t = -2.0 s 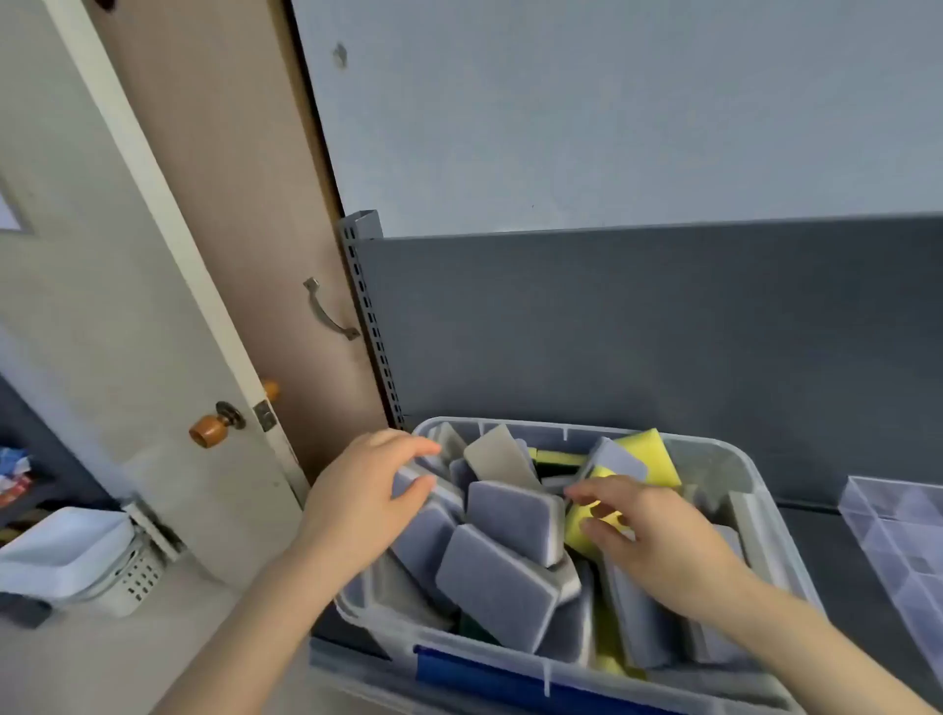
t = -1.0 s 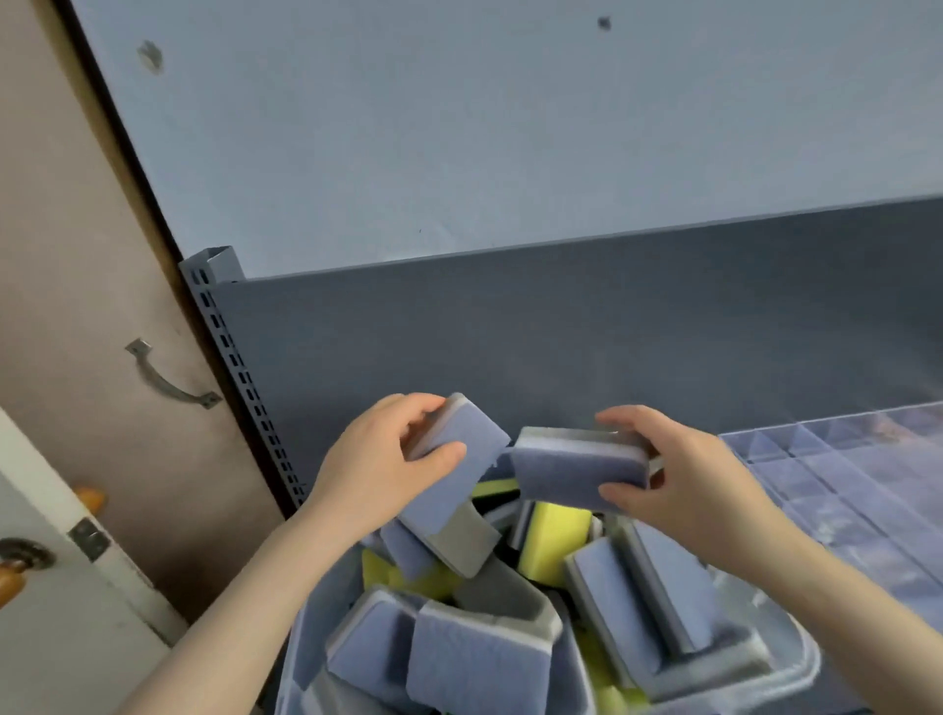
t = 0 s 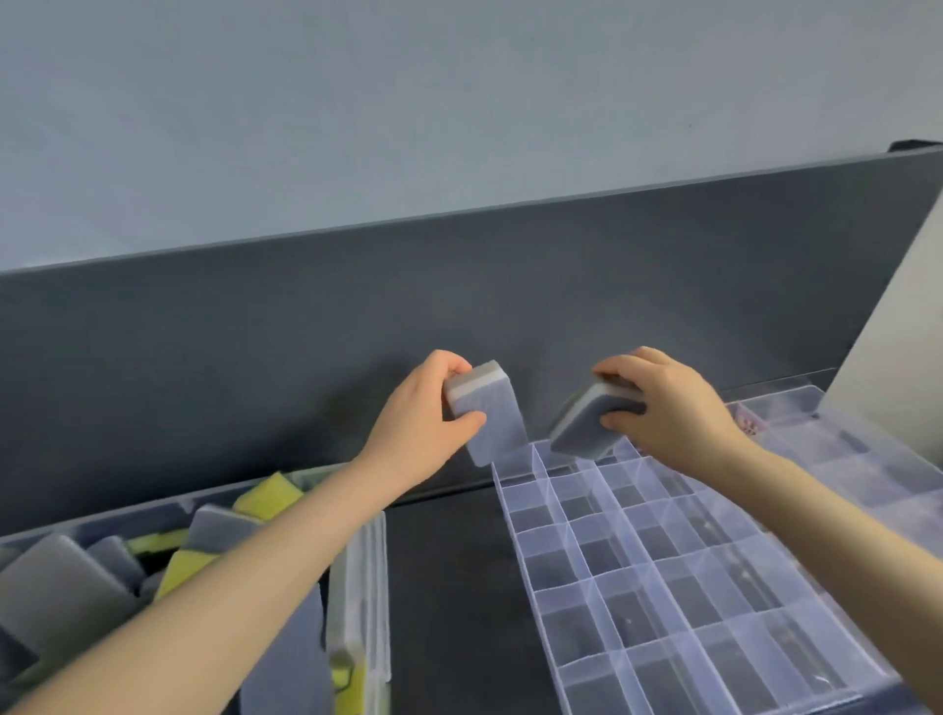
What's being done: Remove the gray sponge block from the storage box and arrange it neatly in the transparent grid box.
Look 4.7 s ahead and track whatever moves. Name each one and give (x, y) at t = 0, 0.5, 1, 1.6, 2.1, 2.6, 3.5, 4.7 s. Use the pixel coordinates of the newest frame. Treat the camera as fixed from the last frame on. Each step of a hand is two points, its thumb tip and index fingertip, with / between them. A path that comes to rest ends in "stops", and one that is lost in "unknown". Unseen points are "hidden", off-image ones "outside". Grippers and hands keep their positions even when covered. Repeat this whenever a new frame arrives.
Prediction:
gray sponge block: (489, 416) (520, 433) (526, 449) stops
gray sponge block: (592, 419) (581, 428) (566, 443) (560, 453) (569, 442) stops
gray sponge block: (283, 671) (283, 671) (283, 671) (283, 671) (283, 671) (283, 671) (283, 671) (251, 525)
gray sponge block: (306, 627) (306, 627) (306, 627) (306, 627) (306, 627) (306, 627) (294, 668) (352, 532)
left hand: (478, 412)/(468, 377) (508, 429)/(499, 405) (515, 442)/(516, 422) (509, 459)/(511, 438) (508, 452)/(498, 415) (356, 495)/(348, 474) (160, 631)/(176, 594) (203, 525)/(220, 471)
right hand: (610, 413)/(595, 372) (596, 420)/(574, 390) (578, 429)/(551, 416) (575, 447)/(545, 432) (572, 434)/(559, 399) (473, 476)/(449, 451) (266, 641)/(244, 583) (367, 533)/(355, 478)

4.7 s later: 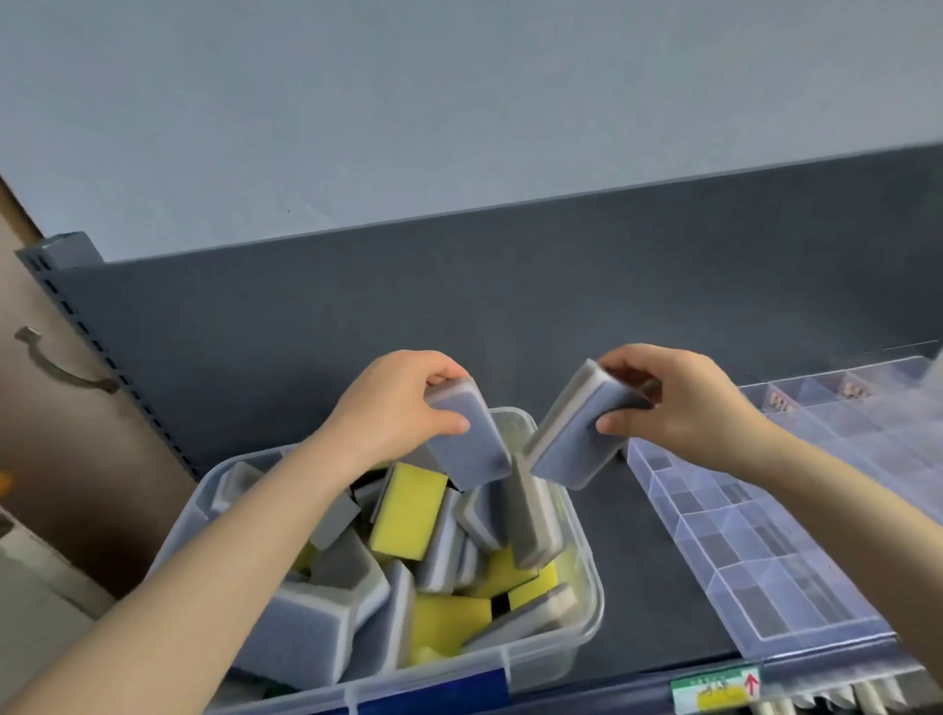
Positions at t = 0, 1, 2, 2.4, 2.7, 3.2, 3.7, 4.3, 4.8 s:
gray sponge block: (469, 435) (679, 401) (675, 427) (672, 439) stops
gray sponge block: (584, 426) (768, 392) (729, 418) (720, 432) (714, 435) (723, 432) stops
left hand: (463, 420)/(468, 382) (663, 394)/(661, 353) (664, 419)/(668, 394) (660, 437)/(660, 409) (662, 439)/(662, 414) (667, 440)/(662, 400) (658, 423)/(640, 398) (460, 476)/(451, 454) (460, 477)/(457, 453)
right hand: (601, 425)/(592, 382) (784, 394)/(768, 361) (737, 405)/(707, 384) (735, 426)/(699, 413) (728, 430)/(695, 417) (739, 430)/(705, 404) (735, 413)/(711, 382) (586, 449)/(555, 427) (515, 517)/(514, 469)

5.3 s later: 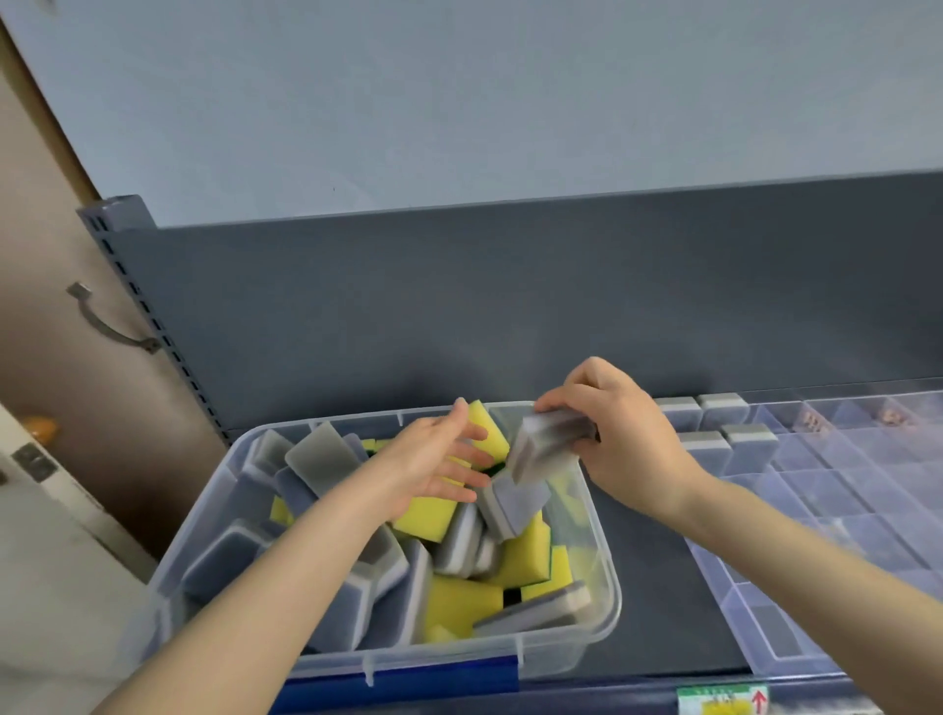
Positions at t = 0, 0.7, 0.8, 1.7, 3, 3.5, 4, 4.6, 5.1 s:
gray sponge block: (548, 445) (508, 434) (524, 431) (621, 427) (808, 430) (864, 420) (814, 454) (788, 473) (773, 487)
gray sponge block: (513, 504) (513, 504) (513, 504) (510, 451) (688, 427) (752, 418) (745, 461) (739, 479) (725, 489)
left hand: (469, 401)/(489, 440) (488, 429)/(480, 416) (502, 424)/(494, 418) (512, 446)/(492, 407) (669, 396)/(661, 374) (719, 410)/(722, 372) (715, 459)/(714, 425) (717, 475)/(715, 447) (713, 490)/(709, 465)
right hand: (588, 431)/(539, 404) (541, 428)/(542, 390) (553, 434)/(554, 393) (652, 436)/(657, 387) (854, 441)/(858, 384) (898, 419)/(881, 375) (842, 453)/(817, 421) (814, 461)/(775, 435) (797, 479)/(753, 458)

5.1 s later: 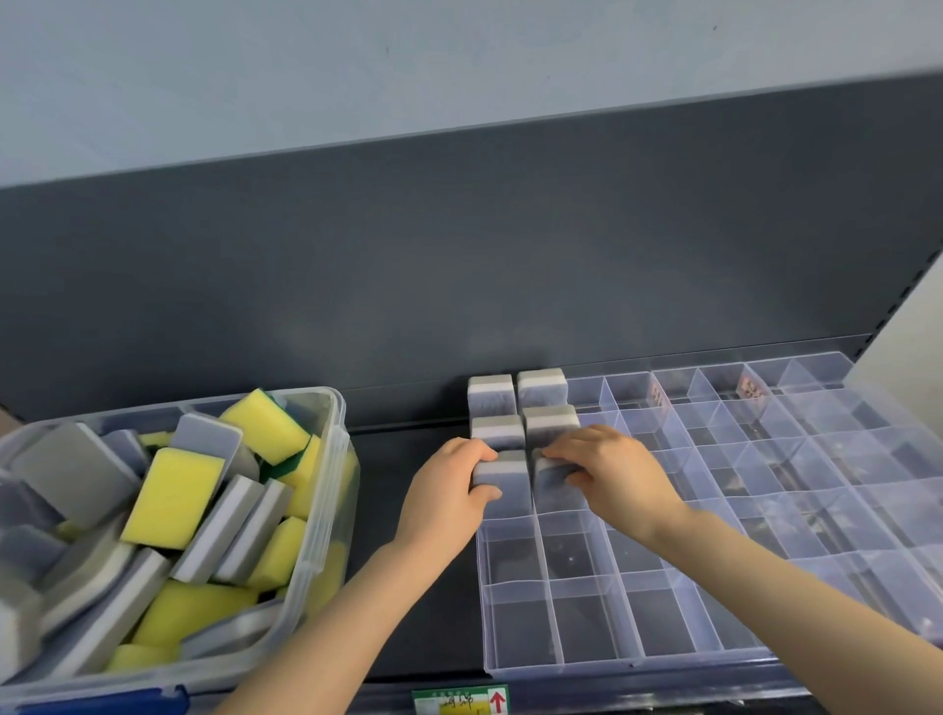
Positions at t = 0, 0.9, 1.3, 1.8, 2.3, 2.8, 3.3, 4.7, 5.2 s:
gray sponge block: (18, 627) (18, 627) (18, 627) (18, 627) (18, 627) (18, 627) outside (364, 429) (457, 451)
gray sponge block: (206, 436) (206, 436) (206, 436) (206, 436) (189, 447) (187, 459) (173, 430) (500, 425) (597, 455)
left hand: (495, 483)/(496, 455) (497, 484)/(482, 433) (390, 466)/(385, 438) (133, 488)/(138, 464) (28, 444)/(42, 426) (14, 500)/(34, 473) outside/(53, 577) (345, 389)/(343, 347) (429, 439)/(447, 394)
right hand: (582, 470)/(543, 447) (573, 467)/(555, 424) (498, 448)/(477, 416) (286, 471)/(263, 444) (194, 434)/(198, 407) (197, 449)/(205, 447) (181, 397)/(187, 384) (524, 379)/(516, 352) (616, 408)/(609, 390)

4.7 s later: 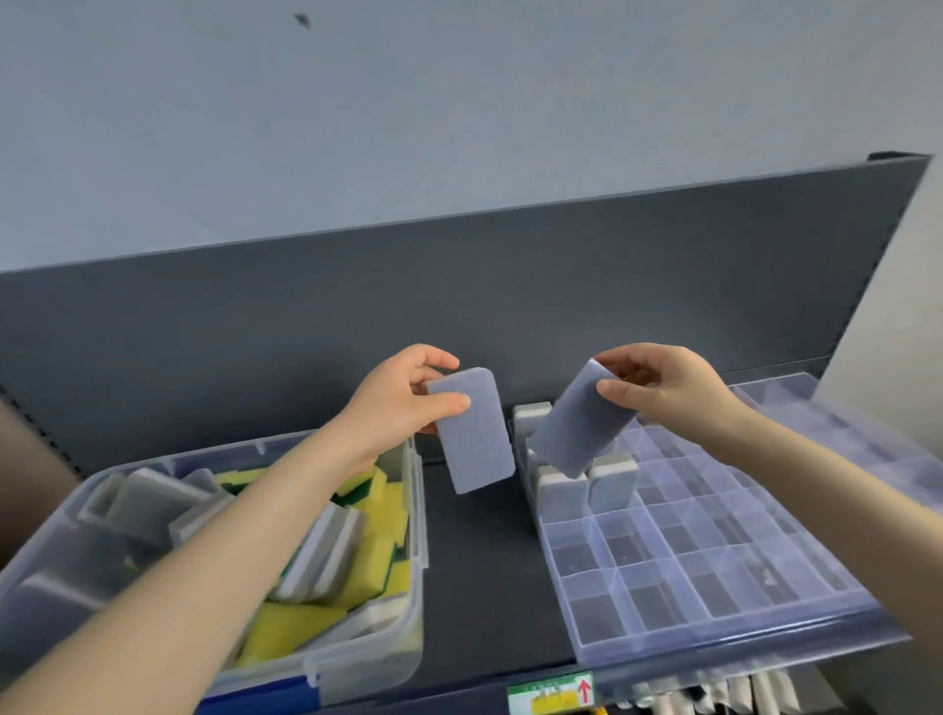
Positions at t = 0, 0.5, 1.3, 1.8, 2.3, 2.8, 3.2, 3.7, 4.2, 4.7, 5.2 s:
gray sponge block: (473, 431) (547, 446) (544, 458) (563, 493) (572, 516) (579, 532) (581, 537) (583, 537) stops
gray sponge block: (584, 419) (658, 439) (653, 460) (656, 486) (647, 509) (641, 517) (637, 530) stops
left hand: (465, 395)/(457, 364) (529, 433)/(538, 398) (555, 453)/(534, 435) (569, 486)/(560, 447) (576, 508)/(565, 466) (583, 527)/(577, 482) (585, 536)/(579, 495) (587, 546)/(581, 500) (568, 530)/(555, 476) (374, 534)/(365, 503) (108, 575)/(111, 546)
right hand: (601, 380)/(590, 362) (666, 402)/(660, 388) (665, 444)/(645, 405) (679, 482)/(647, 443) (666, 505)/(636, 469) (656, 507)/(621, 480) (653, 521)/(616, 498) (657, 526)/(618, 499) (652, 491)/(632, 457) (516, 491)/(489, 460) (317, 524)/(292, 493)

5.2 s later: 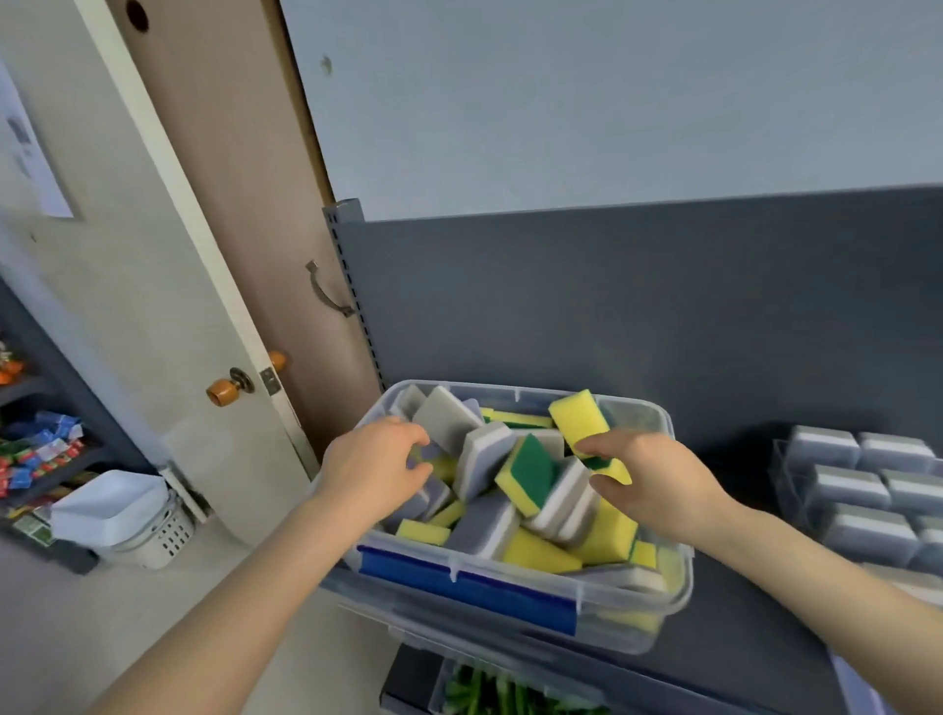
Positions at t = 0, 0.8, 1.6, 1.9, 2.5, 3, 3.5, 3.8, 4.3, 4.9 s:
gray sponge block: (413, 501) (388, 485) (476, 437) (498, 416) (508, 442) (769, 468) outside outside outside (940, 693)
gray sponge block: (482, 460) (472, 461) (569, 456) (592, 491) (661, 494) outside outside outside outside outside
left hand: (433, 454)/(433, 434) (378, 477)/(386, 438) (484, 410)/(491, 385) (480, 392)/(490, 354) (516, 439)/(526, 421) (767, 472)/(753, 394) (942, 577)/outside outside (942, 658)/(938, 589) (931, 682)/(937, 624)
right hand: (591, 473)/(570, 439) (492, 453)/(479, 423) (598, 435)/(614, 418) (623, 478)/(634, 449) (696, 477)/(708, 437) outside outside outside outside outside

